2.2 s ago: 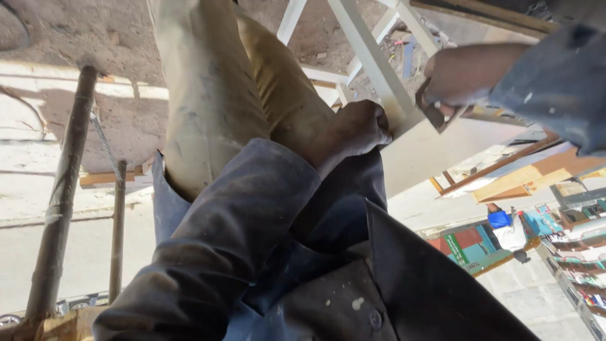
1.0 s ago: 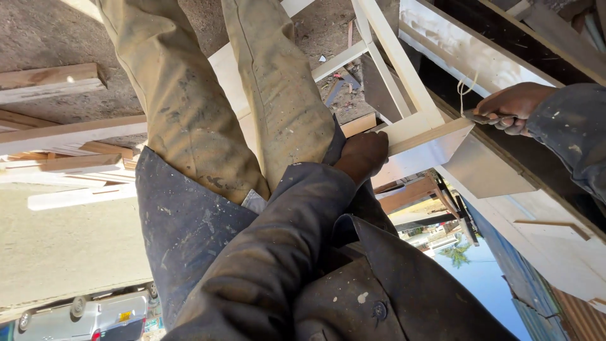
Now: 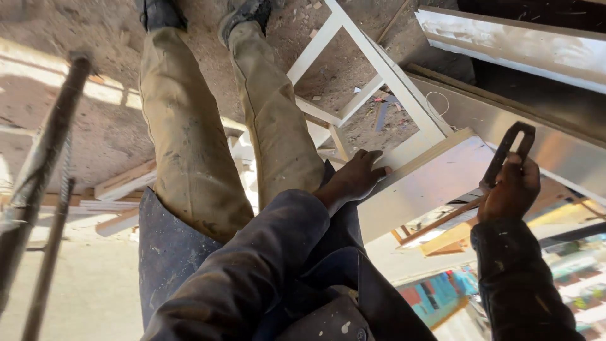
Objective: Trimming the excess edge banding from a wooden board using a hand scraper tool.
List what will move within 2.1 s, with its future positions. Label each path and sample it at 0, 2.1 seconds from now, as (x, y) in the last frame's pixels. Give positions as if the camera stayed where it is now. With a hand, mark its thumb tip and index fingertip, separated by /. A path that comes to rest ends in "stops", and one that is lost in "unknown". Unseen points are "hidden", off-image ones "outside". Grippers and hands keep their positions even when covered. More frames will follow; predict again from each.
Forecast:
slotted metal scraper blade: (508, 157) (471, 249)
white wooden desk with woodgrain top: (369, 142) (424, 207)
left hand: (390, 167)/(380, 154) (466, 197)/(452, 196)
right hand: (512, 159)/(509, 161) (478, 251)/(477, 251)

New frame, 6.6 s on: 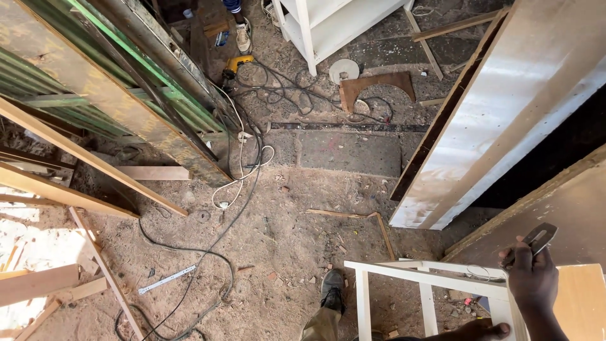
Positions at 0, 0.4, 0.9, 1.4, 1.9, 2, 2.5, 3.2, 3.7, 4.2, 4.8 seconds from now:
slotted metal scraper blade: (530, 244) (517, 246) (513, 246) (511, 247) (514, 246) (513, 246) (516, 243) (523, 241) (546, 269) (501, 270) (517, 282)
white wooden desk with woodgrain top: hidden (481, 307) (476, 311) (473, 312) (475, 312) (476, 313) (478, 311) outside outside outside outside
right hand: (523, 246)/(512, 243) (510, 245)/(503, 241) (507, 246)/(496, 246) (505, 244)/(492, 255) (507, 243)/(492, 253) (507, 243)/(492, 253) (510, 243)/(494, 250) (513, 241)/(509, 246) (547, 272)/(565, 289) (509, 279)/(508, 267) (513, 286)/(527, 279)

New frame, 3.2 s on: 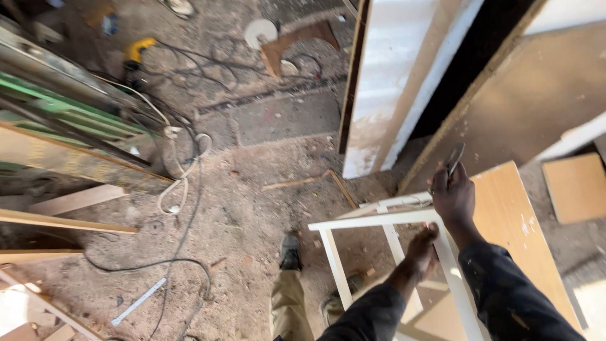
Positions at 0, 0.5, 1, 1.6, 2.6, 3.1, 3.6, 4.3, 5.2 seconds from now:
slotted metal scraper blade: (450, 166) (471, 186) (438, 197) (454, 203) (467, 208) (493, 217) (500, 221) (508, 212) (494, 242)
white wooden desk with woodgrain top: (454, 270) (416, 279) (400, 284) (404, 283) (425, 277) (439, 276) (454, 280) (453, 275) (445, 281)
left hand: (436, 218)/(438, 225) (439, 226)/(449, 234) (442, 223)/(457, 232) (442, 225)/(457, 234) (460, 216)/(473, 226) (477, 213)/(493, 223) (491, 211)/(502, 213) (492, 209)/(504, 216) (496, 212)/(506, 209)
right hand: (442, 168)/(440, 174) (472, 189)/(488, 200) (446, 204)/(444, 193) (452, 207)/(462, 198) (476, 219)/(462, 196) (499, 224)/(496, 208) (510, 223)/(494, 208) (510, 217)/(507, 199) (505, 250)/(489, 231)

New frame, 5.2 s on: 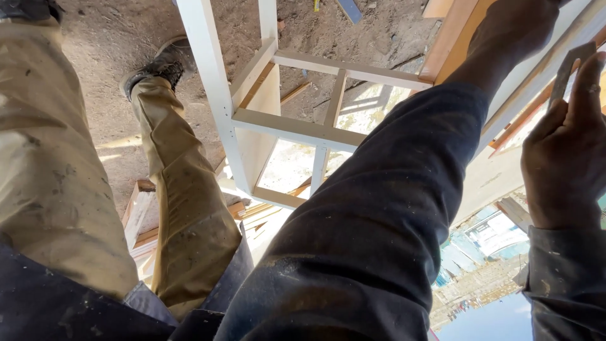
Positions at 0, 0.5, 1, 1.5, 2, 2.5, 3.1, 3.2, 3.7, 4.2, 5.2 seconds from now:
slotted metal scraper blade: (568, 78) (553, 83) (527, 112) (500, 133) (489, 230) (401, 266) (254, 304) (250, 307) (237, 324) (231, 337) (200, 233)
white wooden desk with woodgrain top: (360, 95) (360, 100) (361, 104) (348, 108) hidden hidden (410, 206) (408, 211) (365, 220) (350, 259) (266, 245)
right hand: (567, 98)/(600, 49) (556, 92)/(587, 53) (532, 119)/(559, 86) (510, 134)/(532, 106) (486, 237)/(510, 215) (388, 270)/(395, 269) (271, 304)/(260, 282) (264, 307)/(252, 284) (245, 321)/(249, 312) outside/(235, 324) (185, 239)/(205, 230)

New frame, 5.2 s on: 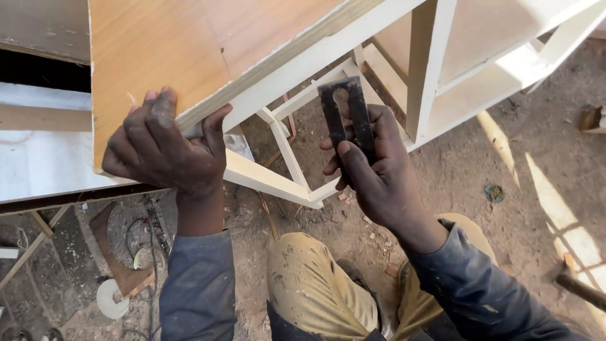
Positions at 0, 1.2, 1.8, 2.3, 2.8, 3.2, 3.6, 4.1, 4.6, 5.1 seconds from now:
slotted metal scraper blade: (347, 128) (295, 159) (314, 184) (343, 197) (349, 188) (362, 189) (378, 163) (410, 189) (418, 186) (402, 196)
white wooden desk with woodgrain top: (350, 43) (369, 13) (380, 21) (380, 31) (384, 51) (378, 58) (377, 52) (377, 64) (372, 60) (385, 62)
left hand: (229, 115)/(169, 94) (219, 144)/(171, 133) (239, 165)/(188, 154) (248, 165)/(194, 156) (259, 185)/(207, 166) (263, 195)/(213, 174) (269, 188)/(220, 175) (281, 200)/(230, 185) (286, 203)/(234, 187) (298, 219)/(246, 198)
right hand: (348, 142)/(352, 121) (316, 169)/(294, 104) (335, 189)/(306, 142) (367, 202)/(335, 152) (372, 194)/(339, 145) (392, 196)/(359, 144) (406, 154)/(370, 137) (443, 197)/(405, 147) (454, 184)/(409, 145) (436, 209)/(410, 150)

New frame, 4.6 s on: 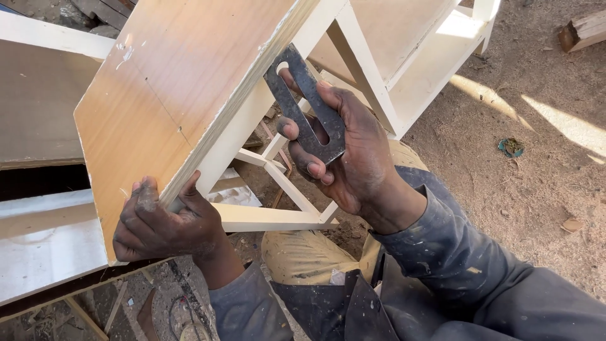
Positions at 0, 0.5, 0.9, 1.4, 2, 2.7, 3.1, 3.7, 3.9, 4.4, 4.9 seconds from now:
slotted metal scraper blade: (305, 106) (291, 122) (339, 150) (388, 190) (392, 192) (403, 173) (411, 170) (433, 156) (428, 157) (451, 151) (482, 122)
white wooden desk with woodgrain top: (279, 47) (289, 43) (291, 61) (285, 114) (275, 124) stops
left hand: (195, 178)/(149, 181) (206, 187)/(159, 186) (243, 210)/(197, 213) (303, 242)/(263, 250) (360, 255)/(379, 282) (370, 234)/(389, 262) (375, 235)/(397, 264) (417, 221)/(437, 248) (414, 222)/(428, 255) (441, 214)/(425, 186) (453, 194)/(463, 226)
right hand: (325, 83)/(278, 72) (314, 112)/(284, 77) (365, 148)/(332, 107) (385, 194)/(385, 149) (398, 170)/(386, 158) (411, 150)/(398, 145) (419, 144)/(400, 133) (438, 129)/(412, 115) (434, 131)/(411, 125) (459, 129)/(435, 138) (488, 96)/(472, 102)

